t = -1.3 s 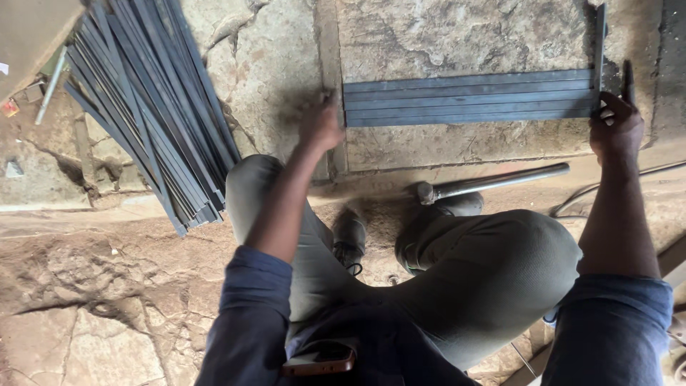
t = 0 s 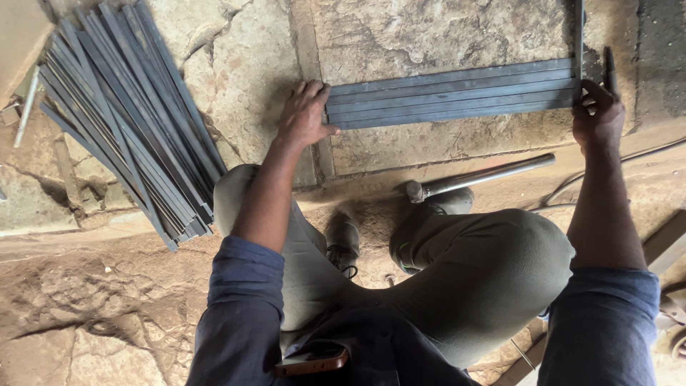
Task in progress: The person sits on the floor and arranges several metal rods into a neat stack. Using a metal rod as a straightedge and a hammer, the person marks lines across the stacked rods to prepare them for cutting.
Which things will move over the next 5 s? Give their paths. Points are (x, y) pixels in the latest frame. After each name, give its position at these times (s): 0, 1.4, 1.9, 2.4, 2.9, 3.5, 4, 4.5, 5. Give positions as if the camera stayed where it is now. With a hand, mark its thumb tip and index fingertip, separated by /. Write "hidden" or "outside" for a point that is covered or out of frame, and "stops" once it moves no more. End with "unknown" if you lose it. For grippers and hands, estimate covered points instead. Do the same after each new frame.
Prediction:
short flat steel strip: (579, 48) (600, 71) stops
pointed steel punch: (611, 75) (613, 94) (607, 89) (617, 91) (650, 112) (403, 118) (349, 93) (328, 97) (344, 79)
metal-handled hammer: (472, 178) (472, 178) (472, 178) (472, 178) (472, 178) (472, 178) (467, 170) (464, 173) (491, 173)
left hand: (336, 135)/(325, 85) (399, 130)/(389, 80) (419, 168)/(432, 132) (398, 216)/(402, 183) (397, 190)/(391, 154) (405, 123)/(402, 117) (346, 92)/(346, 90) (324, 96)/(322, 91) (337, 80)/(332, 75)
right hand: (578, 107)/(575, 88) (588, 136)/(610, 109) (586, 127)/(601, 113) (589, 123)/(613, 101) (675, 110)/(670, 105) (444, 82)/(438, 85) (419, 183)/(418, 177) (420, 189)/(421, 184) (438, 171)/(434, 163)

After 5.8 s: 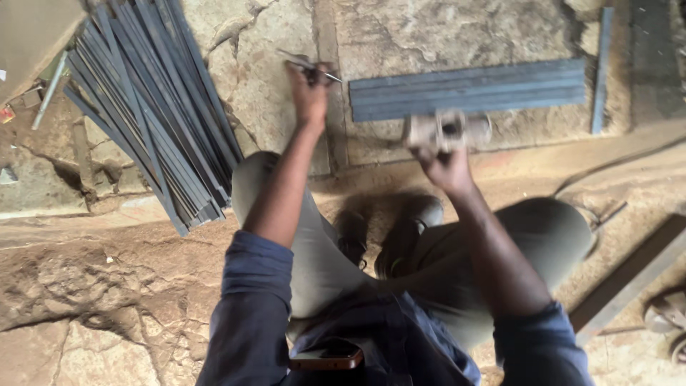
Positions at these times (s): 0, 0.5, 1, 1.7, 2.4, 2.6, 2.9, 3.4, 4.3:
pointed steel punch: (310, 65) (324, 76) (323, 82) (325, 80) (323, 79) (324, 79) (325, 78) (337, 71) (355, 74)
metal-handled hammer: (442, 145) (402, 185) (404, 176) (401, 177) (402, 174) (402, 173) (402, 173) (400, 171) (436, 120)
left hand: (320, 68)/(297, 57) (338, 77)/(322, 70) (337, 85)/(324, 73) (336, 85)/(325, 72) (336, 83)/(324, 70) (337, 83)/(324, 70) (338, 81)/(327, 69) (348, 78)/(341, 64) (357, 75)/(359, 68)
right hand: (414, 144)/(412, 135) (371, 178)/(381, 180) (381, 176)/(383, 171) (373, 180)/(386, 174) (373, 178)/(385, 173) (372, 177)/(385, 172) (371, 177)/(386, 172) (369, 176)/(386, 172) (433, 116)/(425, 134)

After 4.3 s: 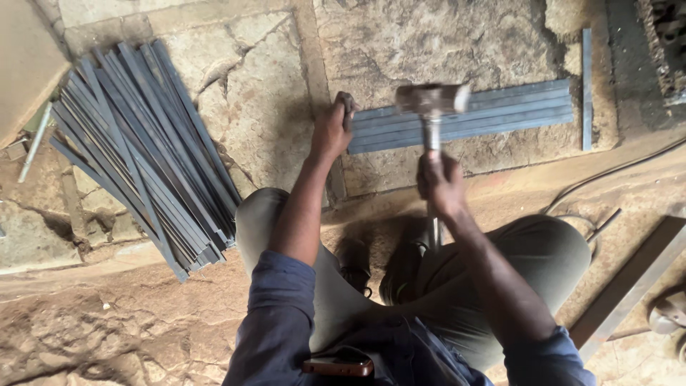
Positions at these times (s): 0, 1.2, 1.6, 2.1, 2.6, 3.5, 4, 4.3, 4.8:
pointed steel punch: (347, 109) (313, 110) (320, 111) (321, 109) (321, 109) (328, 107) (341, 106) (351, 112) (343, 111)
metal-handled hammer: (433, 155) (404, 207) (404, 204) (404, 203) (404, 204) (403, 203) (415, 191) (566, 142) (407, 165)
left hand: (350, 110)/(351, 103) (325, 110)/(318, 106) (331, 111)/(322, 104) (331, 110)/(322, 100) (332, 111)/(322, 99) (339, 109)/(333, 100) (347, 111)/(346, 103) (352, 113)/(357, 103) (347, 119)/(345, 115)
right hand: (429, 150)/(423, 167) (393, 193)/(397, 210) (393, 190)/(397, 207) (392, 190)/(395, 205) (393, 190)/(395, 205) (391, 190)/(394, 206) (409, 187)/(406, 202) (541, 164)/(499, 159) (399, 157)/(402, 178)

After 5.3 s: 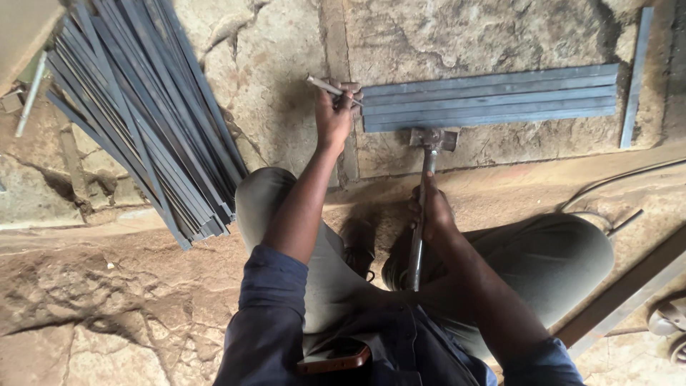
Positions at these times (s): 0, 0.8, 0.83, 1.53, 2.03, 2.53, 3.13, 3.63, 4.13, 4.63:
pointed steel punch: (334, 91) (339, 91) (339, 91) (355, 95) (373, 106) (347, 95) (334, 101) stops
metal-handled hammer: (424, 193) (422, 190) (422, 190) (425, 192) (627, 152) (430, 192) (424, 189) stops
left hand: (348, 92)/(341, 84) (353, 94)/(345, 86) (353, 94)/(345, 86) (364, 100)/(363, 90) (375, 109)/(379, 98) (362, 96)/(359, 91) (349, 102)/(339, 96) stops
right hand: (430, 171)/(416, 194) (428, 172)/(413, 194) (428, 172)/(413, 194) (430, 174)/(418, 194) (573, 155)/(519, 135) (414, 186)/(419, 200) (412, 177)/(414, 192) stops

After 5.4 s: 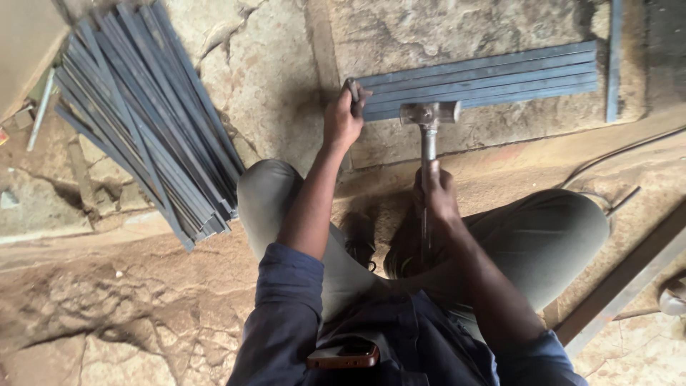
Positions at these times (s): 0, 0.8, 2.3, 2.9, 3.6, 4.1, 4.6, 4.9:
pointed steel punch: (355, 95) (346, 95) (333, 101) (335, 100) (357, 102) (363, 107) (327, 100) (440, 150)
metal-handled hammer: (429, 168) (429, 167) (428, 176) (428, 176) (444, 158) (413, 133) (475, 163) (488, 170)
left hand: (359, 101)/(361, 90) (355, 102)/(357, 95) (347, 102)/(341, 96) (348, 102)/(343, 95) (360, 102)/(361, 99) (365, 108)/(368, 105) (337, 92)/(326, 92) (431, 152)/(429, 140)
right hand: (434, 163)/(422, 182) (411, 168)/(422, 180) (418, 159)/(419, 177) (417, 159)/(418, 177) (440, 159)/(433, 169) (403, 149)/(419, 143) (458, 151)/(460, 155) (476, 150)/(477, 147)

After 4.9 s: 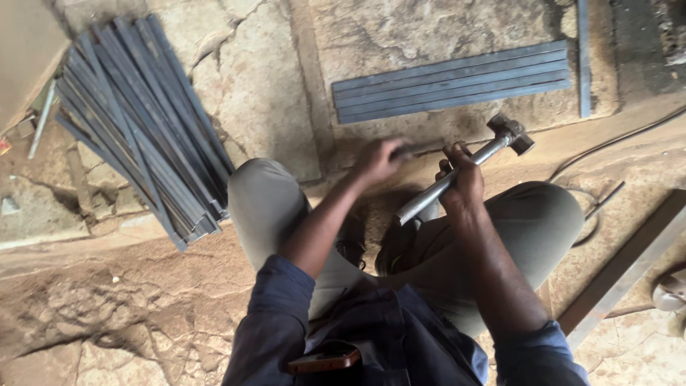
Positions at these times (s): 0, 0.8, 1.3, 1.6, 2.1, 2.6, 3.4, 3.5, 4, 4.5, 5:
set of five flat steel bars: (451, 83) (450, 79) (449, 80) (447, 80) (424, 88) (369, 100) (338, 112) stops
pointed steel punch: (420, 149) (448, 158) (444, 159) (444, 160) (444, 162) (437, 163) (420, 167) (420, 167) (417, 165) (409, 167) (367, 147)
metal-handled hammer: (467, 166) (478, 166) (477, 165) (476, 166) (478, 169) (472, 174) (460, 175) (460, 175) (457, 171) (447, 168) (434, 164)
left hand: (411, 151)/(410, 140) (428, 117)/(427, 85) (424, 112)/(434, 79) (424, 111)/(432, 79) (404, 115)/(411, 68) (352, 126)/(350, 82) (328, 140)/(324, 100) (332, 137)/(325, 100) (353, 156)/(330, 98) (376, 145)/(368, 123) (370, 159)/(369, 150)
right hand: (455, 148)/(456, 146) (466, 151)/(469, 150) (466, 152)/(470, 150) (466, 151)/(467, 150) (467, 153)/(468, 151) (464, 154)/(462, 152) (451, 156)/(447, 156) (450, 155)/(447, 155) (446, 151)/(443, 153) (435, 152)/(435, 152) (412, 159)/(413, 152)

